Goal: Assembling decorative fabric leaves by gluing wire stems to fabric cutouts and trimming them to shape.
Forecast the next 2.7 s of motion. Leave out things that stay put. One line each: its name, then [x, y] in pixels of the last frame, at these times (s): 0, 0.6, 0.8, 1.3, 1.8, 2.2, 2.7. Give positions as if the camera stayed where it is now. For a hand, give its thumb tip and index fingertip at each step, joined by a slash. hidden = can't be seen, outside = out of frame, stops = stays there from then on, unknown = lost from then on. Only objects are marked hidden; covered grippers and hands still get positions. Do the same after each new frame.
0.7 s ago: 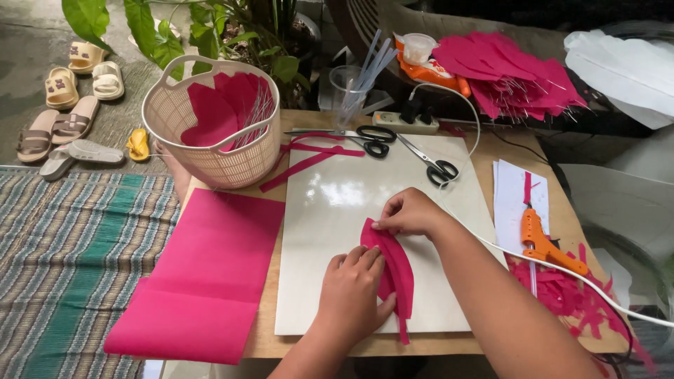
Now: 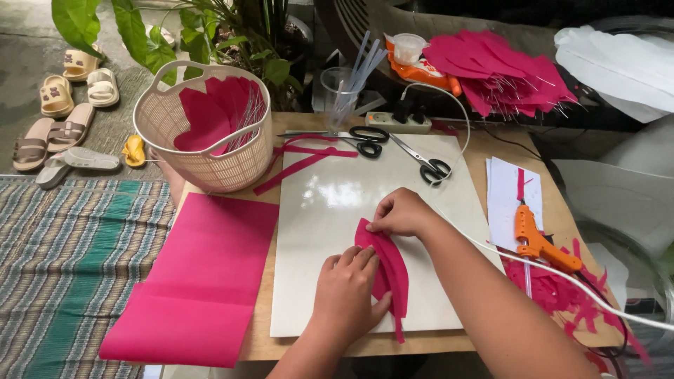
left hand: [386, 291]/[373, 255] [386, 291]/[375, 256] [386, 290]/[374, 256] [389, 292]/[377, 257] [388, 294]/[379, 259] [389, 295]/[376, 261] [369, 276]/[368, 246]
right hand: [373, 229]/[379, 229] [372, 225]/[382, 225] [370, 227]/[381, 227] [377, 207]/[379, 218] [421, 220]/[413, 222] [433, 317]/[421, 306] [426, 342]/[408, 310]

